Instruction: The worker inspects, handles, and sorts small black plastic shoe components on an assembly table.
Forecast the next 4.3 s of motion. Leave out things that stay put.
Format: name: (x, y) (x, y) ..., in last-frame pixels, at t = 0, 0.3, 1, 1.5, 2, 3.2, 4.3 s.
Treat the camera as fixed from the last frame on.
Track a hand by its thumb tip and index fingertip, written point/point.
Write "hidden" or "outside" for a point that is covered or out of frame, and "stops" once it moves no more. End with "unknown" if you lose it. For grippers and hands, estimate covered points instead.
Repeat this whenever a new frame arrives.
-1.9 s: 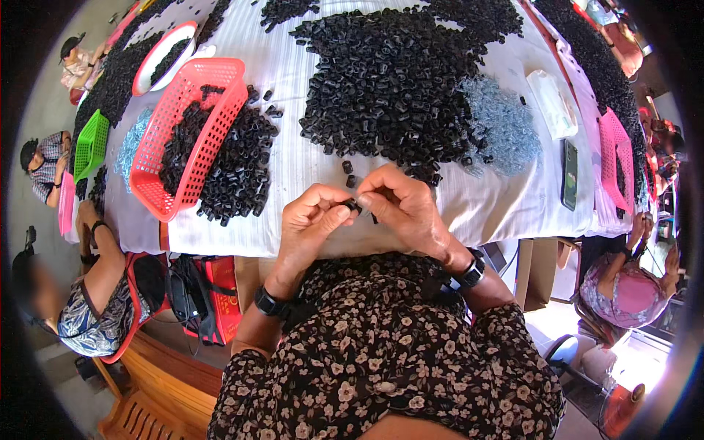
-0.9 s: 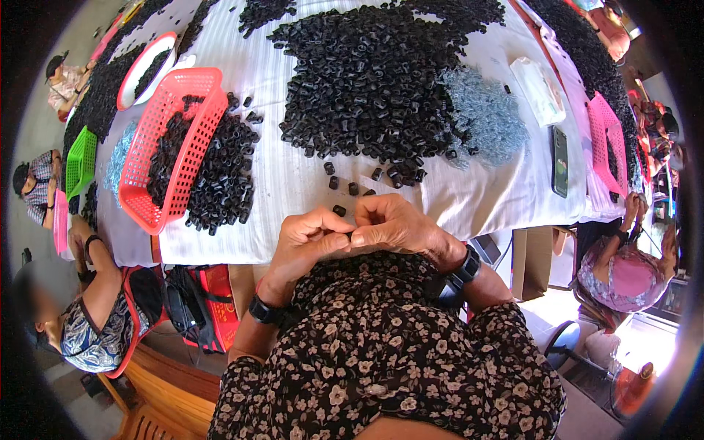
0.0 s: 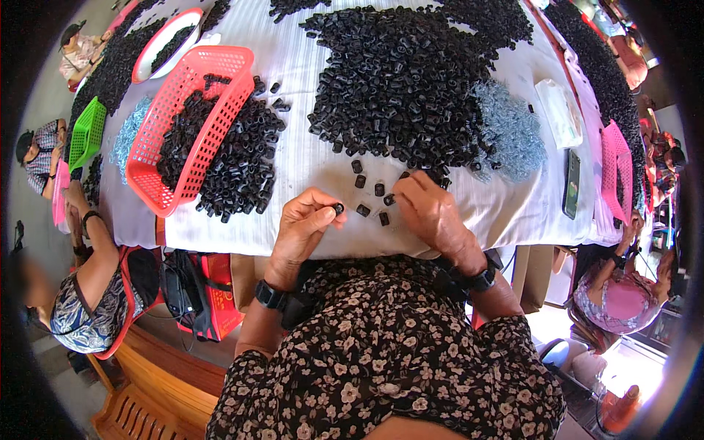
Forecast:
right hand: (402, 196)/(404, 194) (420, 189)/(415, 181) (426, 195)/(426, 180) (436, 189)/(428, 176) (441, 183)/(436, 176) (417, 173)/(414, 164) (421, 181)/(418, 173)

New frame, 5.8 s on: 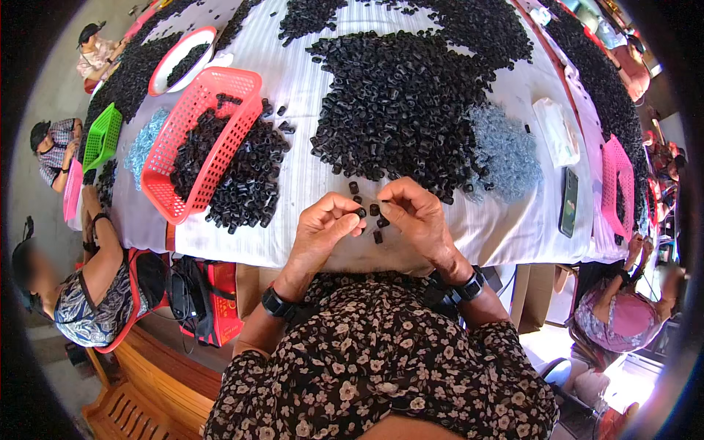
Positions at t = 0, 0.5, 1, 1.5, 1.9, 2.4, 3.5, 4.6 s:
small black plastic cap: (361, 212) (366, 222) (362, 223) (361, 225) (360, 227) hidden hidden hidden
small black plastic cap: (354, 187) (354, 187) (354, 187) (354, 187) (354, 187) (354, 187) (344, 188) (378, 217)
left hand: (355, 216)/(358, 209) (362, 224)/(365, 218) (361, 226)/(359, 225) (357, 220)/(353, 225) (352, 216)/(354, 215) (191, 149)/(189, 137) (340, 191)/(343, 182) (375, 221)/(378, 211)
right hand: (386, 206)/(384, 198) (379, 219)/(379, 216) (371, 231)/(375, 224) (359, 230)/(360, 219) (380, 234)/(383, 215) (467, 200)/(468, 198) (467, 205)/(470, 202) (425, 210)/(426, 203)

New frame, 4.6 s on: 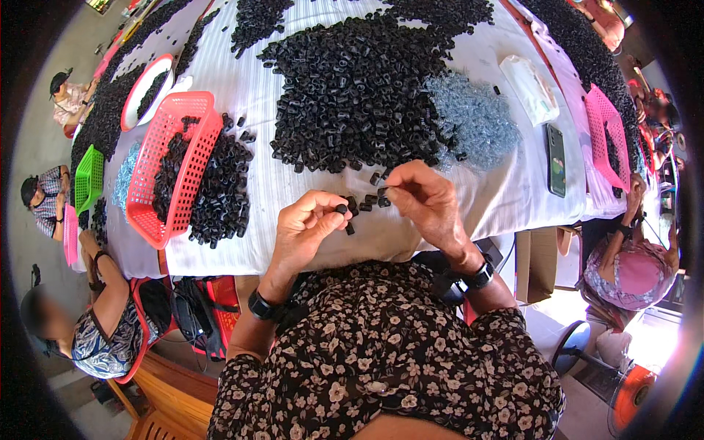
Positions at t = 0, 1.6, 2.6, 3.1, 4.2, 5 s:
small black plastic cap: (341, 209) (338, 226) (348, 251) (340, 237) (330, 240) (332, 244)
left hand: (341, 214)/(344, 203) (336, 226)/(335, 224) (342, 245)/(343, 246) (334, 237)/(335, 235) (325, 241)/(328, 235) (328, 243)/(330, 240)
right hand: (390, 193)/(390, 187) (350, 224)/(350, 224) (353, 254)/(367, 247) (401, 187)/(396, 174) (395, 197)/(384, 174) (407, 185)/(400, 164)

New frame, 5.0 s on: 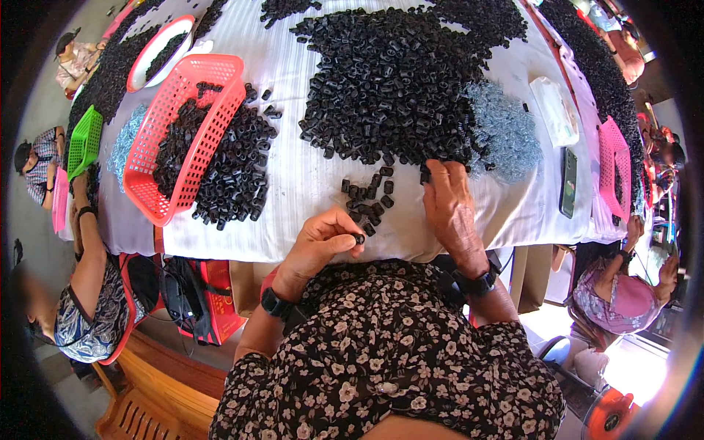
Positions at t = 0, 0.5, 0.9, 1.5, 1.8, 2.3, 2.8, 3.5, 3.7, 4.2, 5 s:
small black plastic cap: (360, 239) (372, 243) (337, 232) (356, 242) (354, 243) (347, 233) (326, 223) (341, 209) (347, 211) (347, 213) hidden
left hand: (354, 237)/(355, 234) (369, 243)/(373, 238) (334, 231)/(339, 226) (351, 242)/(354, 237) (350, 242)/(352, 238) (340, 235)/(344, 230) (318, 228)/(324, 216) (333, 213)/(336, 203) (342, 215)/(342, 205) (340, 214)/(340, 211) (340, 213)/(336, 219)
right hand: (436, 187)/(433, 164) (408, 210)/(397, 193) (397, 215)/(386, 198) (396, 202)/(388, 193) (394, 198)/(383, 189) (386, 184)/(379, 176) (378, 182)/(375, 177) (368, 204)/(363, 196) (360, 208)/(356, 202) (361, 219)/(362, 214) (347, 231)/(348, 211)

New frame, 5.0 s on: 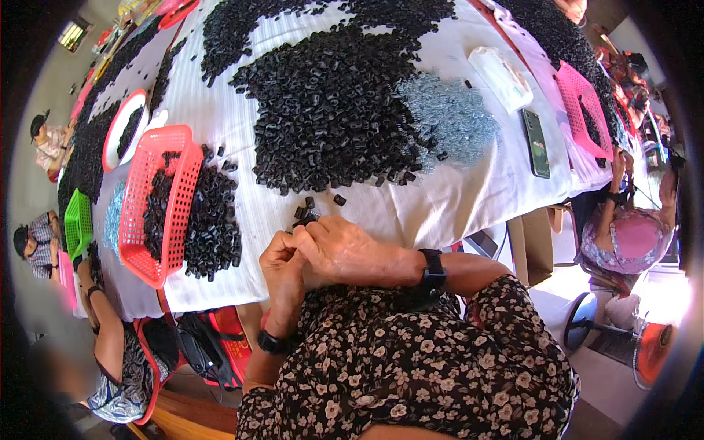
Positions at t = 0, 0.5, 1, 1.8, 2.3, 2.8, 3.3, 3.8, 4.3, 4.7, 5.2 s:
small black plastic cap: hidden hidden hidden hidden hidden hidden (316, 202) (332, 210) (349, 218) (362, 224) (331, 221)
left hand: (307, 242)/(303, 248) (298, 239)/(296, 249) (297, 231)/(297, 240) (150, 228)/(148, 230) (210, 213)/(207, 206) (334, 205)/(344, 194) (316, 206)/(319, 193) (353, 208)/(363, 210) (363, 207)/(368, 214) (358, 207)/(369, 220) (330, 222)/(338, 211)
right hand: (314, 257)/(308, 239) (304, 254)/(304, 241) (302, 247)/(299, 236) (429, 171)/(430, 168) (432, 173)/(437, 172) (410, 192)/(408, 181) (375, 192)/(376, 187) (366, 199)/(365, 193) (379, 202)/(378, 196) (413, 184)/(415, 173) (374, 201)/(370, 196)

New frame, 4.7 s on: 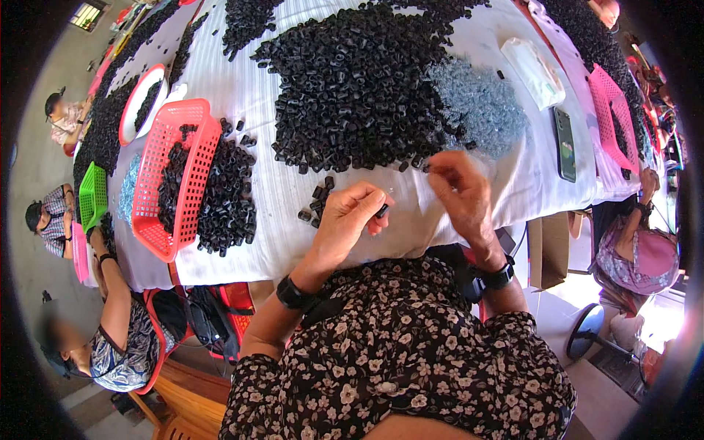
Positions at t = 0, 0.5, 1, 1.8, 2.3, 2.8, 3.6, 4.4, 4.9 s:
small black plastic cap: (382, 210) (350, 205) (338, 205) (347, 225) (348, 235) (346, 246) (345, 254) (348, 260) (337, 228)
left hand: (379, 193)/(389, 206) (349, 205)/(358, 194) (336, 210)/(338, 196) (342, 227)/(340, 218) (343, 238)/(343, 234) (343, 251)/(339, 243) (341, 252)/(339, 248) (344, 259)/(341, 255) (331, 228)/(331, 225)
right hand: (438, 173)/(441, 162) (396, 188)/(393, 181) (371, 205)/(373, 201) (356, 223)/(356, 220) (357, 236)/(361, 235) (350, 249)/(357, 246) (351, 254)/(354, 249) (353, 264)/(365, 246) (343, 219)/(340, 200)

